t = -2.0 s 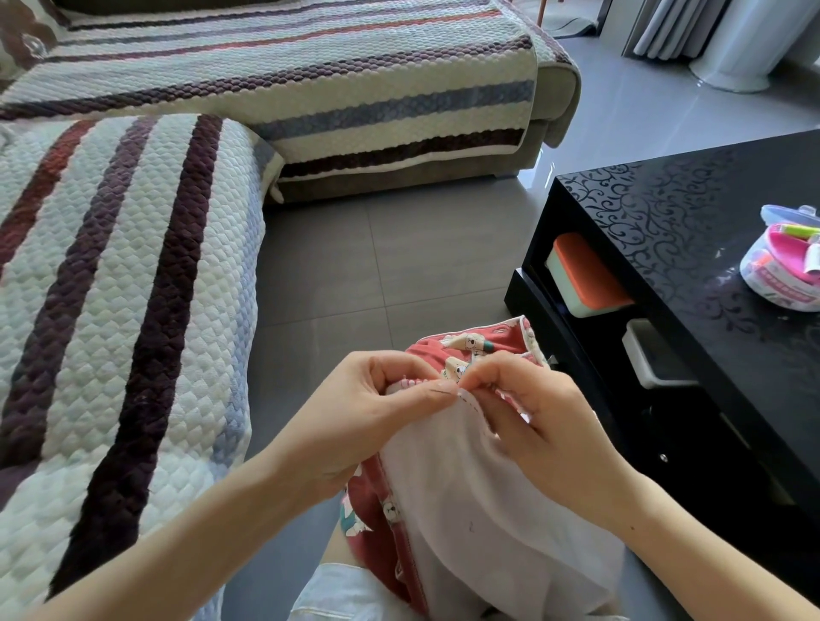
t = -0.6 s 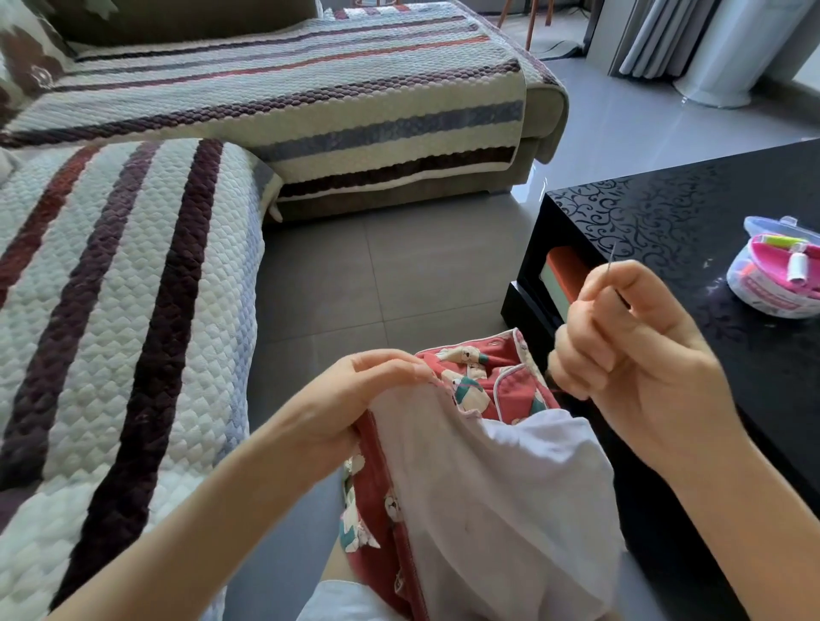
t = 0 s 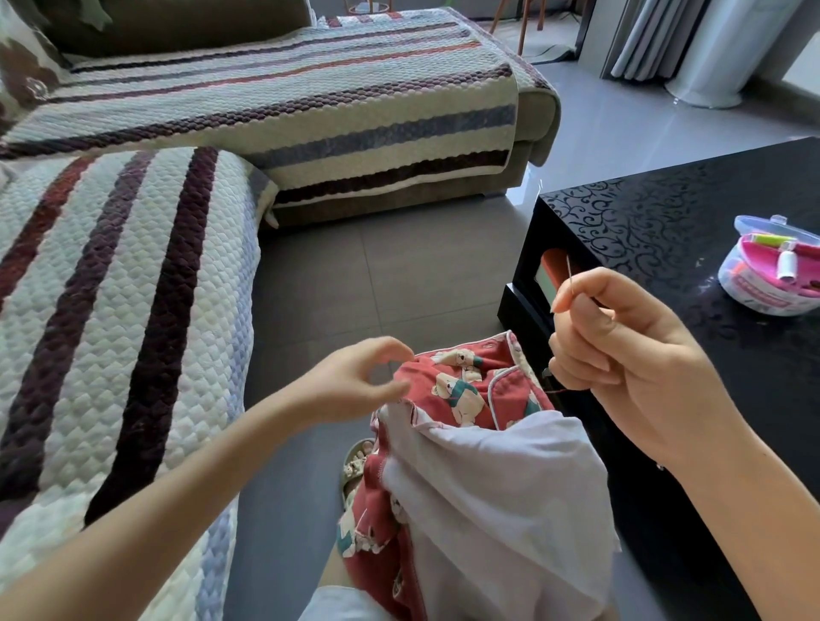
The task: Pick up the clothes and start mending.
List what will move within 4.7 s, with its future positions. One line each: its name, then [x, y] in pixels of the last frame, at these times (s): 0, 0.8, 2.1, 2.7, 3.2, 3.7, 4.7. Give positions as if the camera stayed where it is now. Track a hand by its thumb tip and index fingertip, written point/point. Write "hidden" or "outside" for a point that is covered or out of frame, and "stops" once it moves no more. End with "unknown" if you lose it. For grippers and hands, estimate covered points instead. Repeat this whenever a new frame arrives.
red bear-print garment with white lining: [477, 476] [477, 476] [477, 476] [477, 476] [468, 467] [457, 474] [455, 483]
sewing needle with red thread: [569, 269] [515, 302] [428, 309] [533, 230] [566, 245] [600, 300] [494, 374]
left hand: [416, 382]/[415, 366] [416, 379]/[383, 401] [441, 238]/[448, 253] [458, 317]/[471, 331] [434, 399]/[431, 400] [405, 451]/[400, 444] [410, 486]/[400, 469]
right hand: [576, 304]/[554, 316] [525, 328]/[506, 343] [435, 308]/[427, 319] [528, 275]/[514, 279] [558, 260]/[550, 267] [600, 313]/[594, 304] [486, 408]/[518, 420]

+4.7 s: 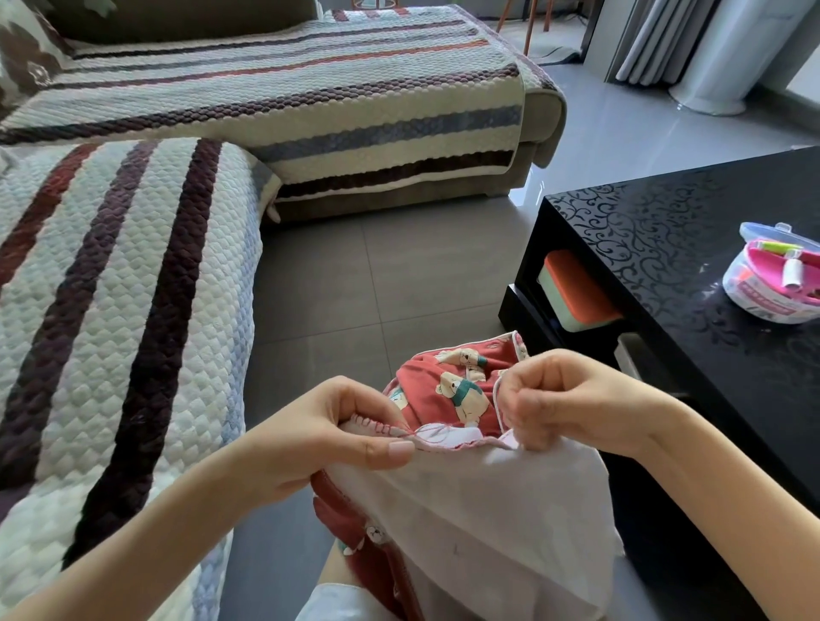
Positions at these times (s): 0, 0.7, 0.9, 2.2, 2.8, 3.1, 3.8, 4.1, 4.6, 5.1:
red bear-print garment with white lining: [474, 484] [465, 484] [465, 483] [453, 484] [453, 486] [454, 485] [463, 487] [467, 490] [470, 496] [481, 489]
sewing needle with red thread: [507, 374] [511, 235] [496, 219] [434, 423] [429, 425] [434, 423] [450, 411] [442, 405] [441, 395] [573, 270]
left hand: [426, 486]/[412, 469] [431, 458]/[417, 462] [440, 483]/[431, 477] [411, 438]/[407, 440] [411, 445]/[408, 443] [418, 447]/[416, 446] [436, 417]/[434, 421] [441, 409]/[439, 412] [467, 410]/[454, 408] [443, 382]/[443, 385]
right hand: [499, 408]/[530, 421] [499, 238]/[506, 258] [482, 228]/[492, 243] [435, 418]/[432, 427] [432, 416]/[424, 428] [427, 427]/[425, 438] [447, 412]/[440, 425] [453, 412]/[428, 393] [450, 384]/[443, 395] [545, 311]/[549, 311]

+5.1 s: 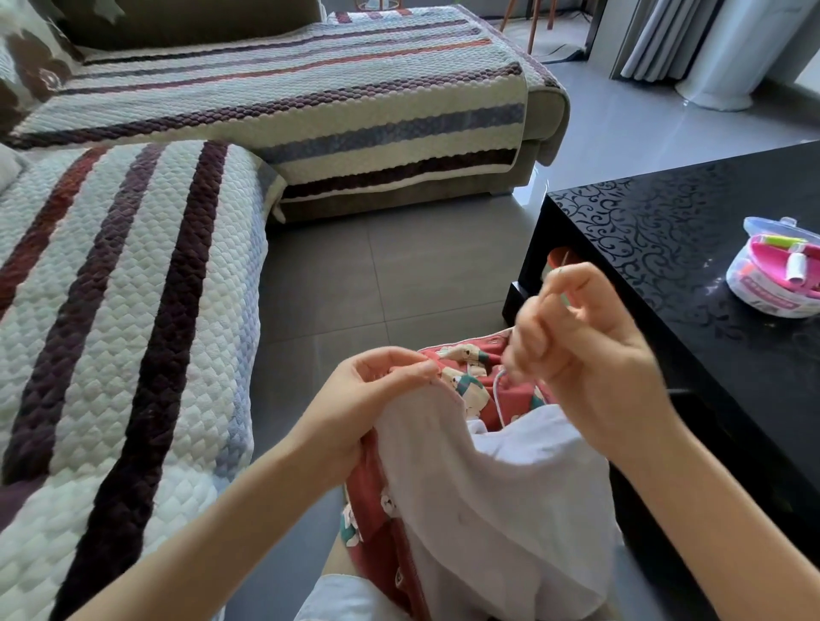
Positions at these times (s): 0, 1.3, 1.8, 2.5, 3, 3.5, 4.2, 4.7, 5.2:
red bear-print garment with white lining: [478, 476] [478, 469] [473, 459] [457, 463] [454, 464] [448, 471] stops
sewing needle with red thread: [565, 260] [550, 261] [585, 251] [503, 285] [451, 416] [516, 266] [458, 362] [425, 418] [423, 418]
left hand: [442, 373]/[441, 376] [478, 355]/[487, 363] [441, 386]/[436, 390] [419, 451]/[404, 450] [413, 451]/[395, 455] [421, 461]/[400, 467] [421, 463]/[402, 459] [410, 451]/[403, 450] [415, 447]/[404, 446]
right hand: [538, 301]/[543, 301] [546, 293]/[528, 314] [582, 258]/[570, 265] [486, 303]/[472, 311] [441, 426]/[456, 439] [474, 303]/[476, 321] [437, 306]/[434, 299] [425, 411]/[419, 421] [421, 411]/[411, 423]

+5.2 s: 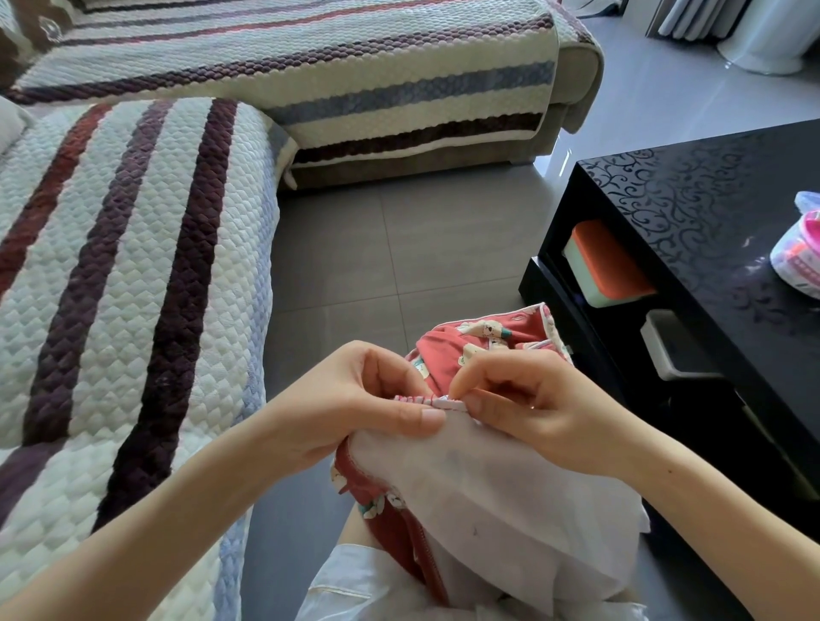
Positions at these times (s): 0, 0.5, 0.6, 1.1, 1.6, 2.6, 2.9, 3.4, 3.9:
red bear-print garment with white lining: [489, 464] [489, 463] [490, 464] [493, 467] [496, 468] [498, 480] [497, 476] [517, 459] [517, 459]
sewing needle with red thread: [455, 401] [451, 404] [452, 404] [455, 409] [459, 404] [478, 370] [498, 383] [631, 212] [462, 299]
left hand: [448, 433]/[435, 431] [438, 427]/[442, 427] [440, 428]/[445, 427] [443, 431]/[448, 436] [454, 425]/[456, 427] [492, 381]/[495, 385] [475, 374]/[481, 383] [430, 296]/[434, 303] [505, 220]/[508, 223]
right hand: [452, 393]/[442, 406] [451, 398]/[441, 409] [450, 399]/[445, 416] [456, 403]/[446, 419] [453, 405]/[456, 405] [487, 360]/[475, 366] [514, 376]/[505, 383] [633, 224]/[603, 239] [466, 296]/[461, 302]

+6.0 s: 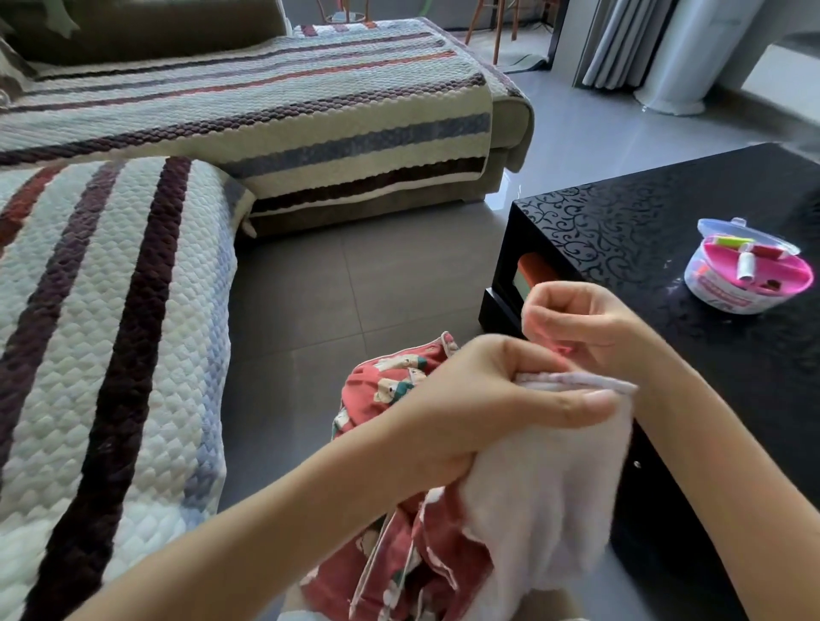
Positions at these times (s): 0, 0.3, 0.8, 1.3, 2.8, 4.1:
red bear-print garment with white lining: [487, 493] [467, 487] [471, 492] [463, 481] [473, 519] [457, 469]
sewing needle with red thread: hidden [511, 294] [531, 256] hidden hidden [450, 402]
left hand: [613, 405]/[616, 405] [510, 430]/[514, 429] [492, 468]/[488, 469] [421, 439]/[418, 440] [442, 463]/[430, 455] [442, 415]/[444, 412]
right hand: [506, 325]/[528, 332] [489, 304]/[497, 316] [492, 269]/[498, 284] [471, 396]/[486, 410] [481, 429]/[508, 446] [451, 402]/[448, 411]

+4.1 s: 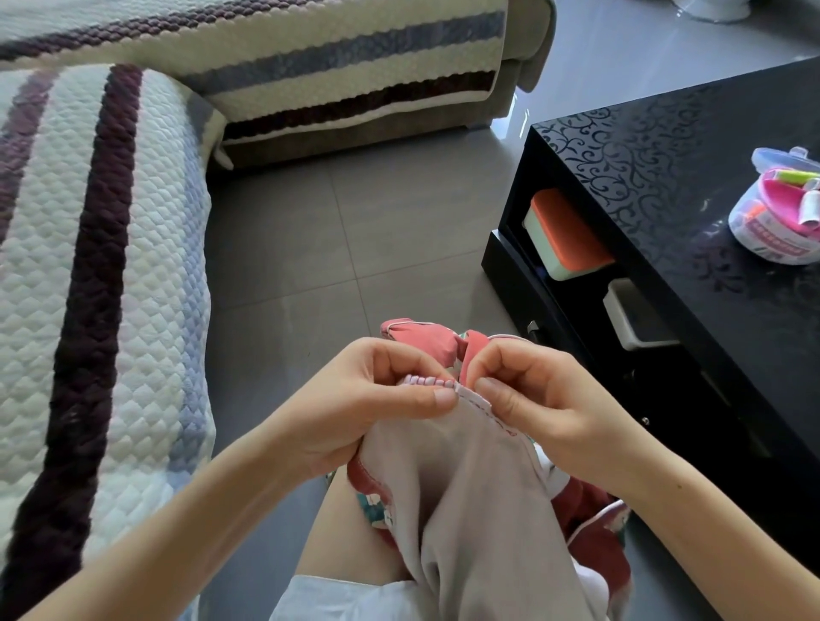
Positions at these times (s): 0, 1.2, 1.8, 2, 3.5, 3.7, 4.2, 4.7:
red bear-print garment with white lining: [477, 474] [485, 490] [495, 508] [492, 516] [492, 496] [492, 496] [481, 510] [474, 528]
sewing needle with red thread: [468, 387] [476, 374] [471, 380] [460, 398] [521, 266] [588, 234] [671, 207] [422, 422]
left hand: [460, 409]/[463, 408] [471, 385]/[482, 388] [475, 395]/[491, 390] [473, 417]/[479, 400] [467, 266]/[472, 276] [476, 342]/[485, 370] [408, 350]/[401, 397] [415, 351]/[421, 400]
right hand: [469, 387]/[464, 398] [488, 387]/[472, 381] [478, 363]/[470, 363] [484, 384]/[460, 398] [518, 292]/[514, 285] [580, 269]/[561, 294] [639, 227]/[646, 225] [418, 423]/[414, 424]

